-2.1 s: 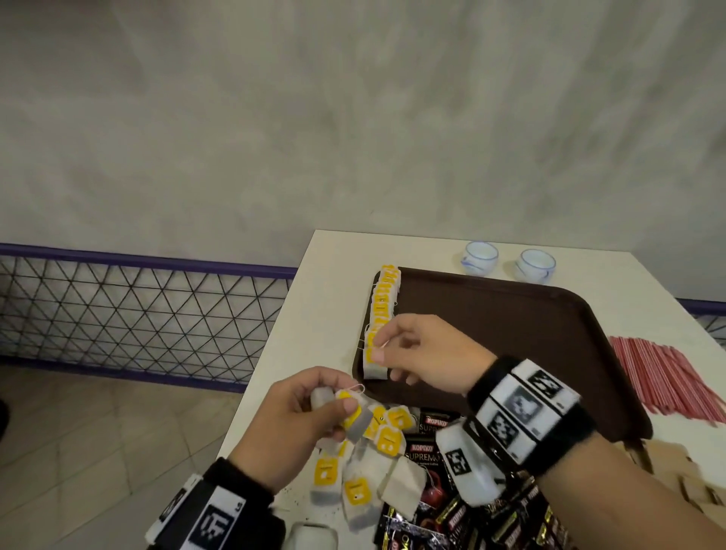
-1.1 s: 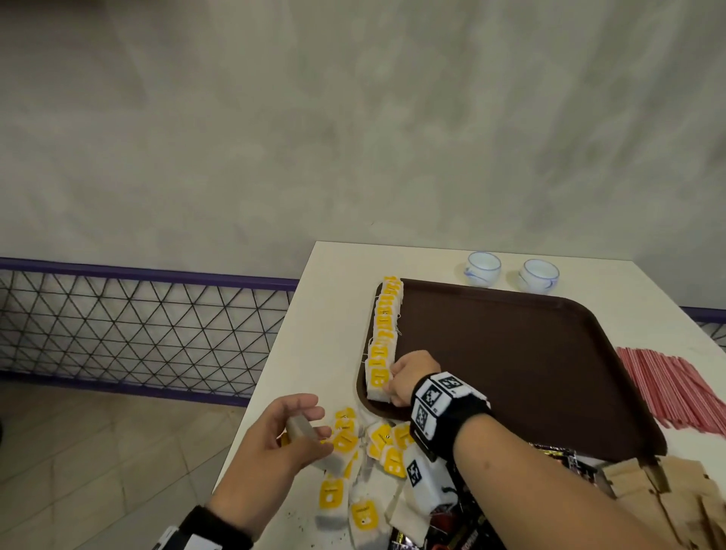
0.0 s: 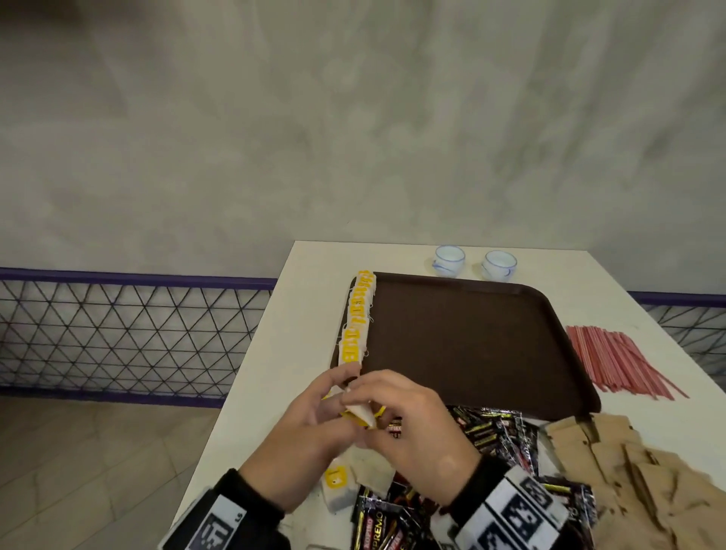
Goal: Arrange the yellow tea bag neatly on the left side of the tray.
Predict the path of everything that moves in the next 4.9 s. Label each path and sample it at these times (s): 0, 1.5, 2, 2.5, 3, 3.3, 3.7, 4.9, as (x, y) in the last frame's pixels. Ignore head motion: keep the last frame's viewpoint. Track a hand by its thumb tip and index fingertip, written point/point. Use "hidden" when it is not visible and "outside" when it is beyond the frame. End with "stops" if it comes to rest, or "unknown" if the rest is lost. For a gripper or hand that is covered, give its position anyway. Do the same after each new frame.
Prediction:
yellow-tagged tea bag: (361, 413) (384, 410) (366, 361) (351, 364) stops
yellow-tagged tea bag: hidden hidden hidden hidden (371, 406) (371, 410) (370, 415) (419, 294)
yellow-tagged tea bag: hidden hidden hidden hidden hidden hidden (360, 438) (346, 366)
left hand: (363, 436)/(369, 372) (394, 424)/(390, 428) (295, 417)/(295, 407) (290, 420)/(290, 413) (362, 425)/(361, 398) (372, 425)/(365, 397) (363, 429)/(361, 422) (355, 364)/(350, 369)
right hand: (359, 437)/(332, 410) (375, 437)/(367, 425) (367, 364)/(369, 360) (347, 361)/(362, 351) (385, 378)/(392, 360) (375, 408)/(357, 396) (374, 415)/(366, 410) (424, 299)/(420, 283)

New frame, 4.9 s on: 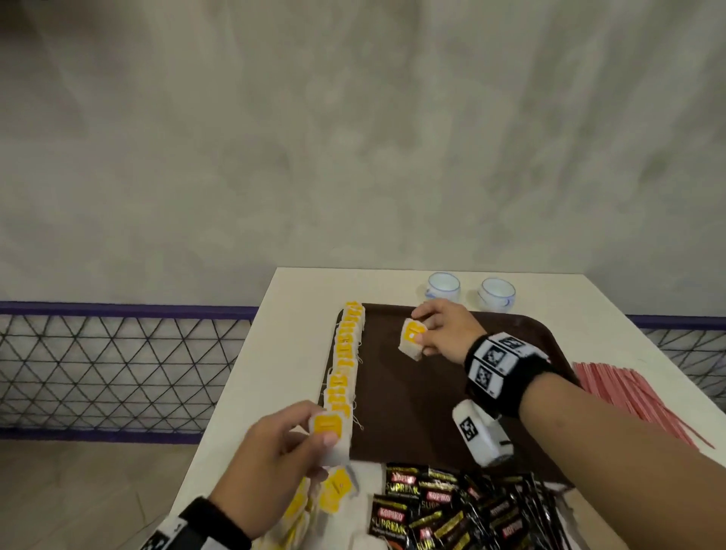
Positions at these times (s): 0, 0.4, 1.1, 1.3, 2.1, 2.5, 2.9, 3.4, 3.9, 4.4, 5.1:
yellow-tagged tea bag: (413, 338) (378, 308) (371, 307) (366, 299) (366, 299) (366, 299) hidden hidden hidden hidden hidden
yellow-tagged tea bag: (329, 435) (315, 406) (310, 409) (313, 399) (380, 319) (374, 314) stops
yellow-tagged tea bag: (366, 543) (366, 543) (366, 543) (366, 543) (366, 543) (366, 543) (366, 543) outside (382, 524) (409, 529) (422, 393)
yellow-tagged tea bag: hidden hidden hidden hidden hidden hidden outside outside outside outside (280, 508)
left hand: (339, 436)/(333, 442) (326, 395)/(321, 402) (317, 410)/(313, 409) (327, 398)/(312, 388) (318, 413)/(306, 386) (316, 410)/(303, 392) (281, 482)/(283, 466) outside/(295, 531) outside/(293, 536) outside (302, 506)/(288, 507)
right hand: (417, 341)/(413, 322) (382, 311)/(385, 301) (374, 303)/(381, 294) (358, 303)/(365, 294) (383, 317)/(383, 312) (376, 313)/(382, 305) (374, 347)/(381, 337) outside (378, 525)/(372, 537) outside/(409, 511) (435, 398)/(424, 384)

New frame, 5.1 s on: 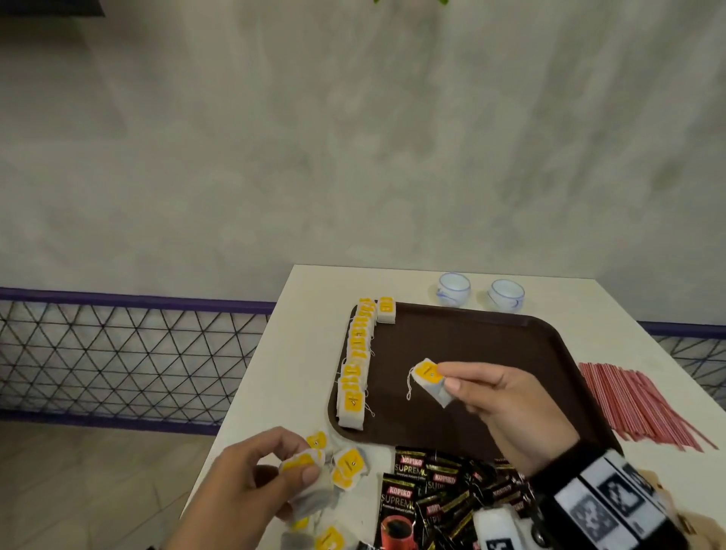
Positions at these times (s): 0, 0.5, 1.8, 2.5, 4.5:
yellow-tagged tea bag: (432, 381) hidden (385, 310) stops
yellow-tagged tea bag: (303, 471) hidden (363, 401) (489, 479) hidden

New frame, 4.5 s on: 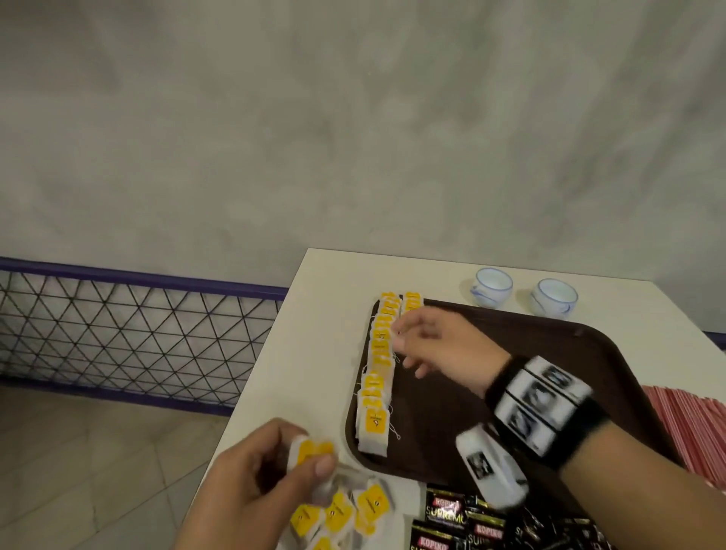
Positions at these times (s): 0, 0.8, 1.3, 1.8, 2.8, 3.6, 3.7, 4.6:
yellow-tagged tea bag: hidden (478, 376) (407, 329) (408, 327) (410, 325) hidden hidden hidden
yellow-tagged tea bag: hidden (335, 490) (322, 467) (312, 449) (424, 348) (408, 339) stops
yellow-tagged tea bag: (373, 501) (373, 501) (373, 501) (373, 501) (373, 501) (373, 501) (373, 501) (357, 527)
yellow-tagged tea bag: hidden hidden hidden hidden (337, 514) (337, 514) (337, 514) outside

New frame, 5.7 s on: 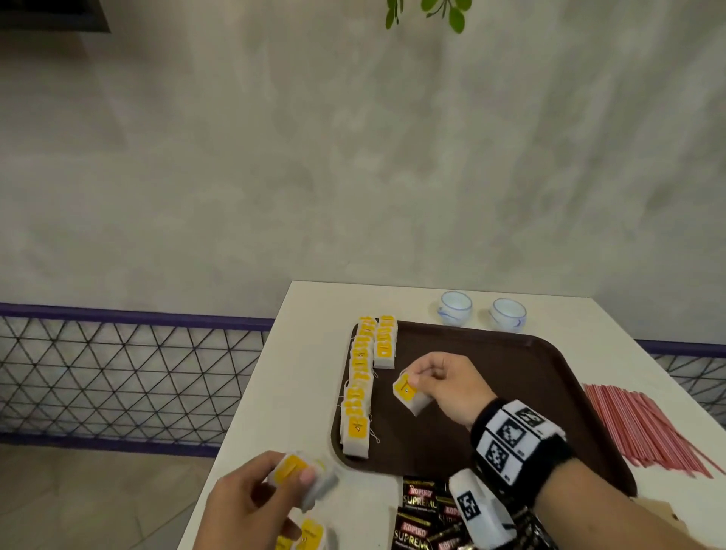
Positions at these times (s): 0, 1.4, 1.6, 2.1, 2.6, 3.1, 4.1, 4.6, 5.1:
yellow-tagged tea bag: (412, 390) (389, 360) (389, 360) hidden hidden hidden hidden hidden hidden
yellow-tagged tea bag: (301, 476) (384, 435) (410, 388) (385, 365) (386, 375) (386, 375) (386, 375) hidden hidden
yellow-tagged tea bag: hidden hidden (328, 475) (320, 472) (318, 445) (395, 499) (482, 503) (392, 375) (383, 380)
yellow-tagged tea bag: hidden hidden hidden hidden hidden hidden (300, 527) (296, 484) (296, 473)
left hand: (322, 472)/(314, 482) (377, 430)/(363, 415) (340, 431)/(331, 428) (333, 464)/(321, 439) (330, 444)/(322, 448) (382, 490)/(371, 460) (312, 521)/(291, 520) (305, 477)/(290, 482) (304, 465)/(293, 470)
right hand: (408, 382)/(405, 381) (379, 438)/(379, 430) (409, 387)/(413, 391) (384, 364)/(392, 362) (383, 353)/(389, 352) (391, 503)/(387, 491) (473, 505)/(462, 491) (393, 374)/(396, 374) (388, 379)/(394, 373)

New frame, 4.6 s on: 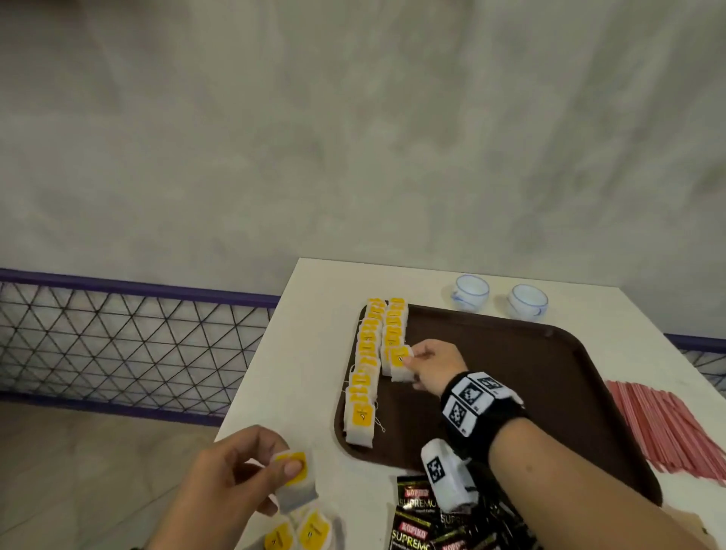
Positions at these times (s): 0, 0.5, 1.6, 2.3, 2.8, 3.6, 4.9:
yellow-tagged tea bag: (294, 476) (294, 465) (390, 380) (392, 382) (392, 382) (392, 382) hidden
yellow-tagged tea bag: (277, 538) (277, 538) (277, 538) (290, 547) outside (448, 446) (390, 428)
yellow-tagged tea bag: (315, 531) (315, 531) (315, 531) (319, 514) outside outside (368, 538)
left hand: (303, 471)/(287, 476) (303, 457)/(291, 463) (324, 522)/(310, 473) (319, 500)/(314, 512) (395, 546)/outside (296, 549)/outside (365, 524)/(353, 525)
right hand: (401, 361)/(405, 362) (396, 366)/(402, 359) (400, 379)/(396, 370) (382, 361)/(395, 340) outside (455, 449)/(452, 444) (365, 540)/(360, 515)

